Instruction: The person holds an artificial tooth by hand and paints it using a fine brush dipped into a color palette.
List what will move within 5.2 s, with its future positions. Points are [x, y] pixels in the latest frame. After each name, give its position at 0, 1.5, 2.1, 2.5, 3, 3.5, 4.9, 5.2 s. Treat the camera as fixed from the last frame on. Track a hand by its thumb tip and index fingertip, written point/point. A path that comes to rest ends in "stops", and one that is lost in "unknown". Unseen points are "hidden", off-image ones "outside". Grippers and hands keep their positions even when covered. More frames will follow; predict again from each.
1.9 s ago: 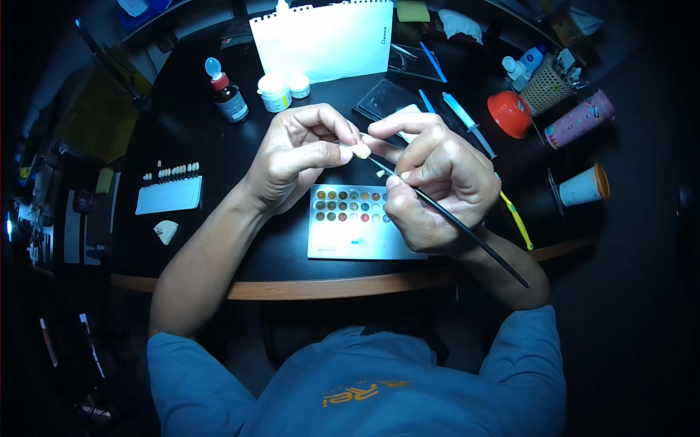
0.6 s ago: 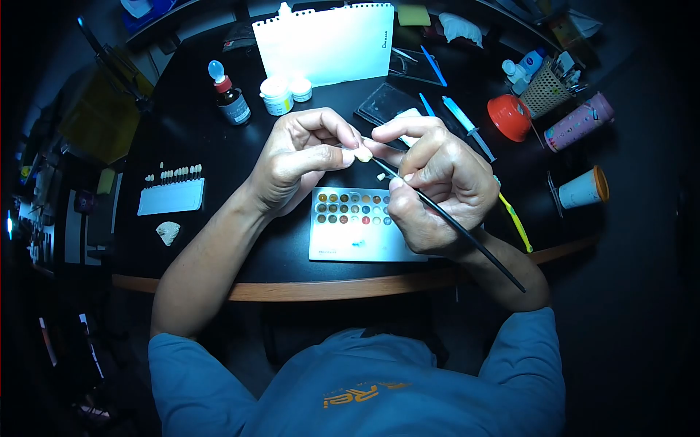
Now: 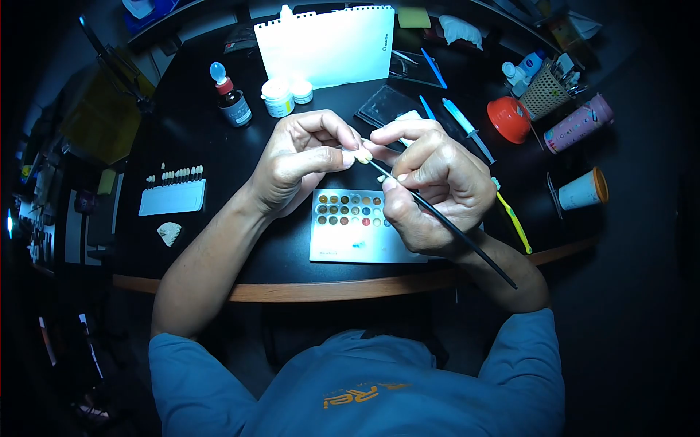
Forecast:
ivory artificial tooth: [362, 155] [345, 131] [315, 97] [321, 102] [323, 102] [323, 103] [355, 149] [361, 157]
fine black paintbrush: [444, 220] [447, 182] [383, 163] [378, 169] [381, 162] [381, 161] [451, 219] [459, 227]
left hand: [343, 161]/[353, 147] [325, 134]/[335, 130] [281, 110]/[305, 96] [286, 113]/[309, 99] [289, 115]/[312, 101] [294, 115]/[313, 104] [335, 153]/[356, 131] [345, 161]/[362, 139]
right hand: [391, 181]/[409, 187] [403, 161]/[420, 153] [340, 190]/[339, 184] [335, 196]/[337, 188] [341, 187]/[343, 183] [341, 187]/[343, 183] [404, 194]/[413, 183] [409, 188]/[420, 187]

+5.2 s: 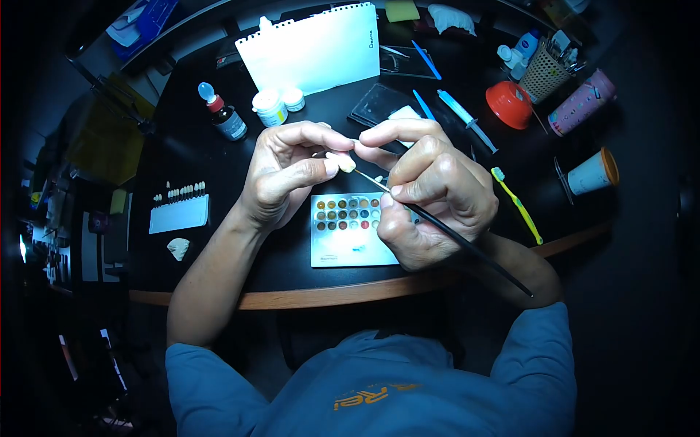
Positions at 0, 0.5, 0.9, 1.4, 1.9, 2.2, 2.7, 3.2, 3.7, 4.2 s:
fine black paintbrush: [446, 228] [439, 227] [441, 227] [440, 224] [439, 226] [444, 223] [453, 219] [462, 193] stops
left hand: [329, 169]/[344, 145] [330, 170]/[346, 148] [332, 170]/[348, 148] [331, 168]/[348, 148] [330, 169]/[346, 148] [325, 167]/[334, 148] [327, 170]/[336, 156] [325, 173]/[339, 161] stops

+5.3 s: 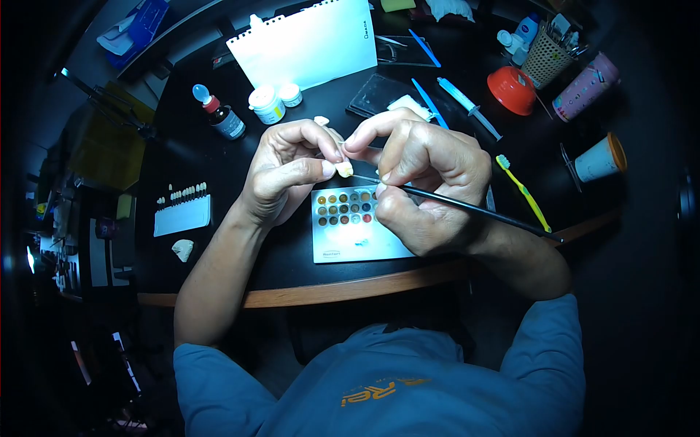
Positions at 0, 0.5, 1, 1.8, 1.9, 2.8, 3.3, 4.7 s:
fine black paintbrush: [459, 203] [457, 205] [456, 204] [457, 205] [458, 206] [459, 208] [456, 200] [468, 119]
right hand: [389, 189]/[404, 186] [384, 186]/[401, 186] [383, 186]/[403, 185] [390, 178]/[402, 181] [388, 179]/[403, 180] [387, 179]/[401, 181] [384, 189]/[402, 184] [386, 151]/[388, 133]

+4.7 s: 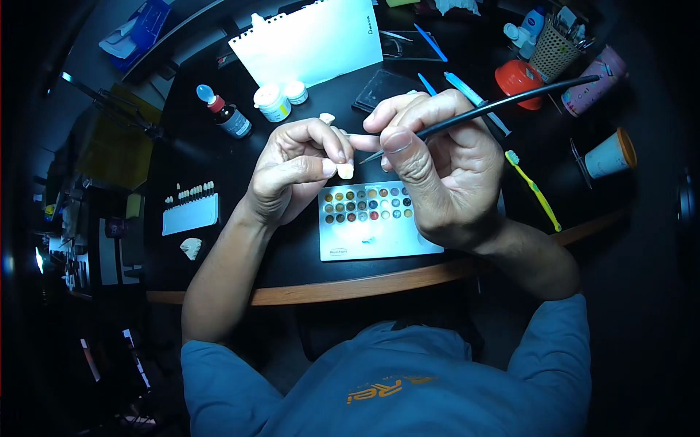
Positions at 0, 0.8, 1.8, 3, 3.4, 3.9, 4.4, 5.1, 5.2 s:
right hand: [388, 147]/[391, 129] [365, 166]/[374, 146] [368, 164]/[376, 144] [373, 152]/[375, 143] [371, 154]/[372, 146] [367, 159]/[370, 149] [376, 151]/[373, 143] [370, 159]/[374, 149] [370, 156]/[376, 144]

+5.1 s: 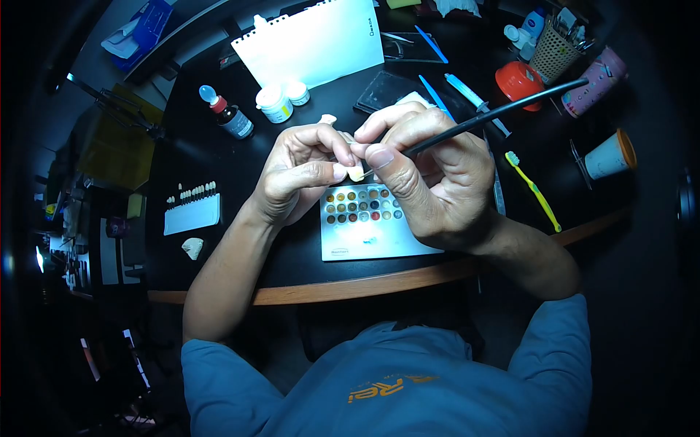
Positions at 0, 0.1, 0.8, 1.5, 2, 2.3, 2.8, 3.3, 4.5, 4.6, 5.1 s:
fine black paintbrush: [472, 122] [475, 125] [476, 122] [474, 124] [474, 120] [470, 118] [472, 118] [477, 124] [465, 221] stops
right hand: [373, 160]/[376, 150] [373, 156]/[378, 145] [378, 154]/[377, 144] [371, 156]/[379, 150] [376, 152]/[377, 145] [372, 154]/[376, 147] [372, 155]/[377, 150] [381, 156]/[384, 146] [396, 193]/[413, 190] stops

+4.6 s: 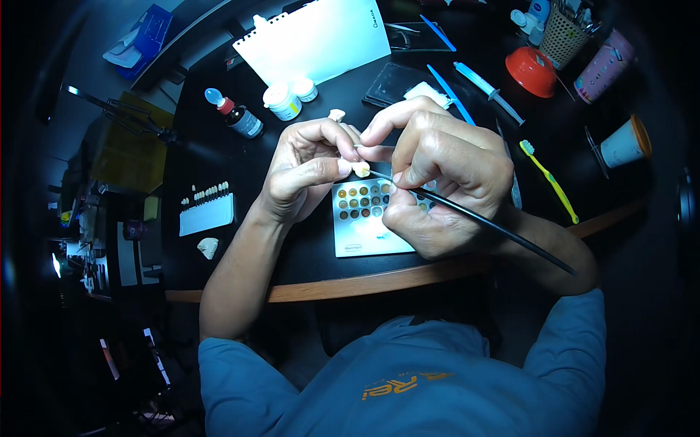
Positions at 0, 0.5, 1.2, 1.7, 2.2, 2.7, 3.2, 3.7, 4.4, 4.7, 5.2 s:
fine black paintbrush: [475, 216] [474, 216] [464, 185] [462, 184] [475, 196] [474, 209] [472, 211] [473, 214] stops
right hand: [405, 187]/[421, 184] [404, 184]/[419, 186] [400, 165]/[404, 146] [400, 167]/[407, 147] [410, 177]/[417, 168] [406, 188]/[423, 187] [406, 189]/[418, 186] [412, 193]/[420, 192] [404, 193]/[414, 190] stops

